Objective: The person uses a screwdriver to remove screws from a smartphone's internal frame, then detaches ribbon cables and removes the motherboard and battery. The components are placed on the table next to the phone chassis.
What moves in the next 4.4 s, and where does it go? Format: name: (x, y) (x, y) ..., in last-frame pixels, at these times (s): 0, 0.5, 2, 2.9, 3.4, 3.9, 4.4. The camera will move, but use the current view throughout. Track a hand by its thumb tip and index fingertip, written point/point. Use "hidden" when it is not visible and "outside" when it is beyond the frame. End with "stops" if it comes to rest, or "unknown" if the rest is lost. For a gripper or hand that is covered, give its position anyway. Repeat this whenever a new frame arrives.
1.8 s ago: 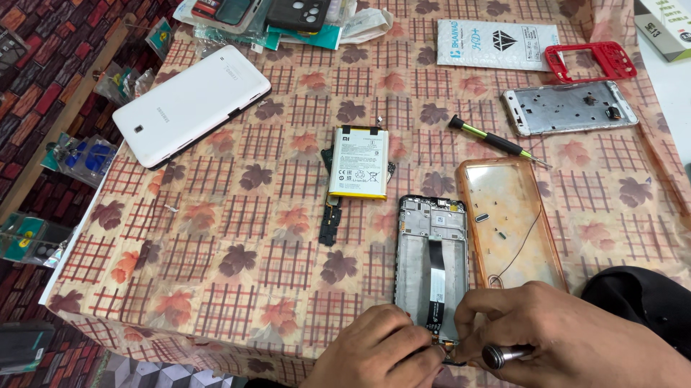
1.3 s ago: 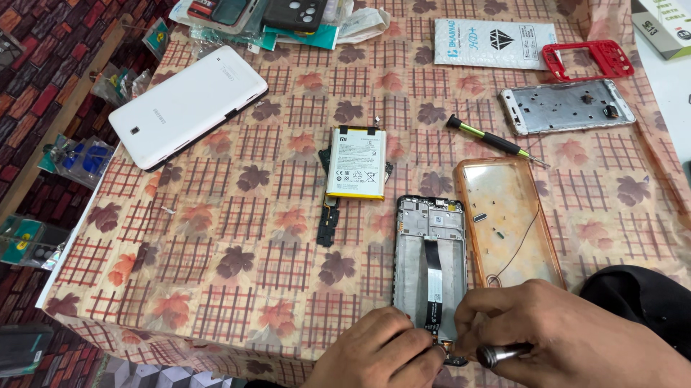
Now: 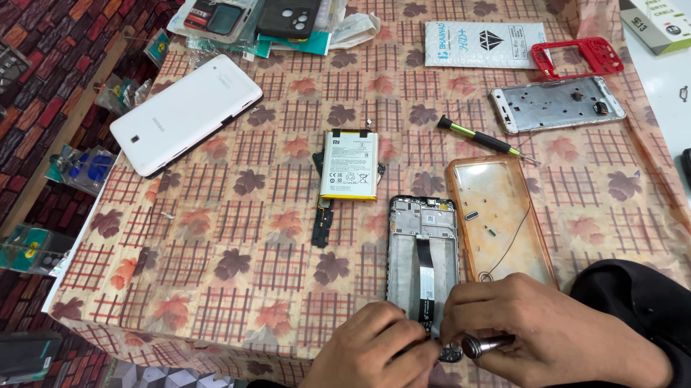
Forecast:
silver precision screwdriver with black cap: (486, 344) (484, 324) (520, 279) (544, 265) (541, 278) (532, 278) (522, 280)
small black plastic phone speaker cover: (322, 223) (322, 223) (415, 225) (457, 265) (429, 343) (424, 346) (423, 346)
left hand: (431, 361)/(430, 351) (446, 354)/(434, 351) (423, 250)/(438, 239) (447, 263)/(435, 263) (422, 339)/(410, 328) (414, 347)/(399, 333) (404, 359)/(423, 340)
right hand: (483, 355)/(454, 346) (469, 325)/(442, 311) (462, 296)/(465, 255) (490, 271)/(493, 270) (478, 286)/(484, 293) (473, 289)/(479, 294) (481, 277)/(475, 293)

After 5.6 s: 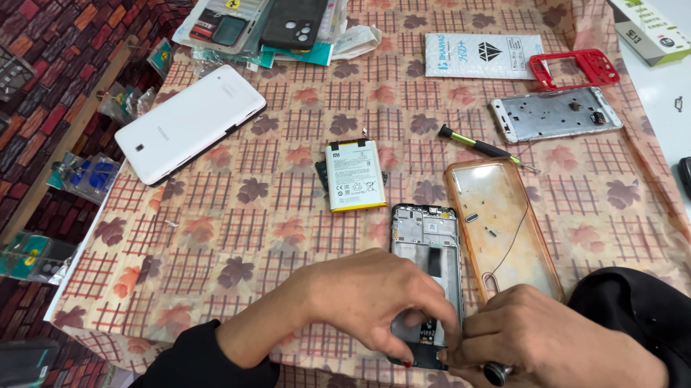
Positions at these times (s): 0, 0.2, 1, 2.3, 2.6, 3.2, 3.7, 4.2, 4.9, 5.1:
silver precision screwdriver with black cap: (497, 373) (496, 378) (555, 222) (554, 193) (555, 190) (563, 222) (539, 242) (504, 249) (495, 267) (488, 256)
translucent orange phone case: (502, 235) (502, 235) (502, 235) (502, 235) (502, 235) (502, 235) (502, 235) (508, 232) (514, 229) (517, 229)
left hand: (400, 364)/(440, 342) (405, 365)/(424, 355) (405, 367)/(431, 357) (405, 365)/(431, 357) (405, 364)/(431, 357) (406, 362)/(432, 354) (401, 366)/(423, 354) stops
right hand: (482, 386)/(461, 362) outside/(475, 364) (510, 231)/(567, 183) (538, 210)/(598, 172) (539, 208)/(600, 175) (542, 250)/(546, 211) (533, 266)/(531, 226) (504, 299)/(493, 276) (511, 310)/(495, 286) (512, 307)/(489, 271)

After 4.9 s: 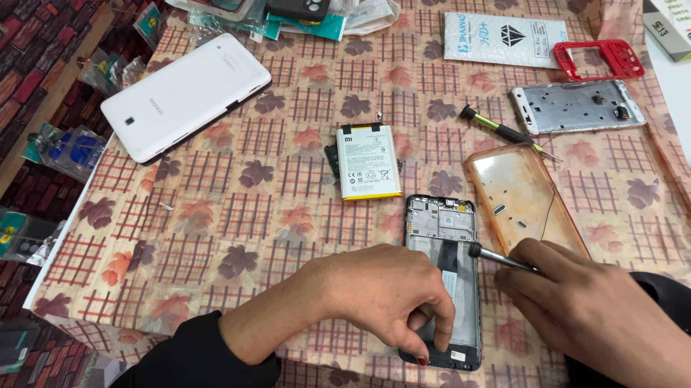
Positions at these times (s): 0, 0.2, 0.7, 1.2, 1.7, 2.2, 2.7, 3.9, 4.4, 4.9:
silver precision screwdriver with black cap: (507, 262) (501, 251) (467, 309) (469, 297) (459, 290) (467, 304) (462, 301) (458, 326) (463, 327) (520, 307)
left hand: (415, 360)/(432, 348) (419, 360)/(436, 349) (414, 360)/(416, 341) (417, 356)/(425, 346) (418, 359)/(443, 351) (417, 363)/(433, 339) (416, 361)/(398, 317) (412, 354)/(388, 315) (415, 353)/(396, 317) (421, 351)/(399, 319)
right hand: (522, 305)/(506, 280) (524, 302)/(502, 266) (495, 355)/(472, 328) (481, 350)/(476, 334) (467, 346)/(468, 330) (468, 363)/(463, 351) (457, 358)/(455, 340) (476, 370)/(460, 342) (474, 370)/(466, 354) (516, 344)/(497, 317)

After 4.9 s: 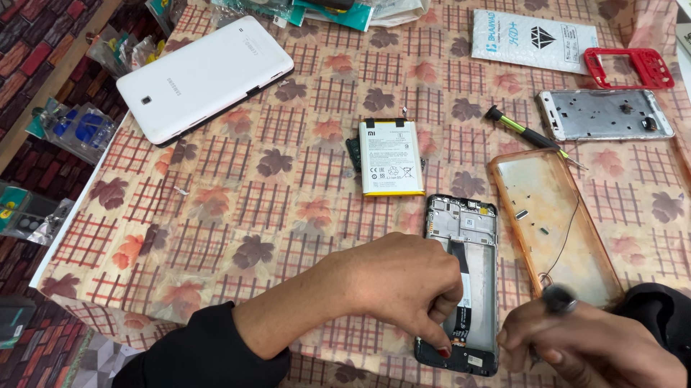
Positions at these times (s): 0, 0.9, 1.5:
silver precision screwdriver with black cap: (548, 318) (536, 367) (526, 364)
right hand: (540, 355)/(525, 326) (568, 359)/(507, 341) (530, 366)/(522, 337)

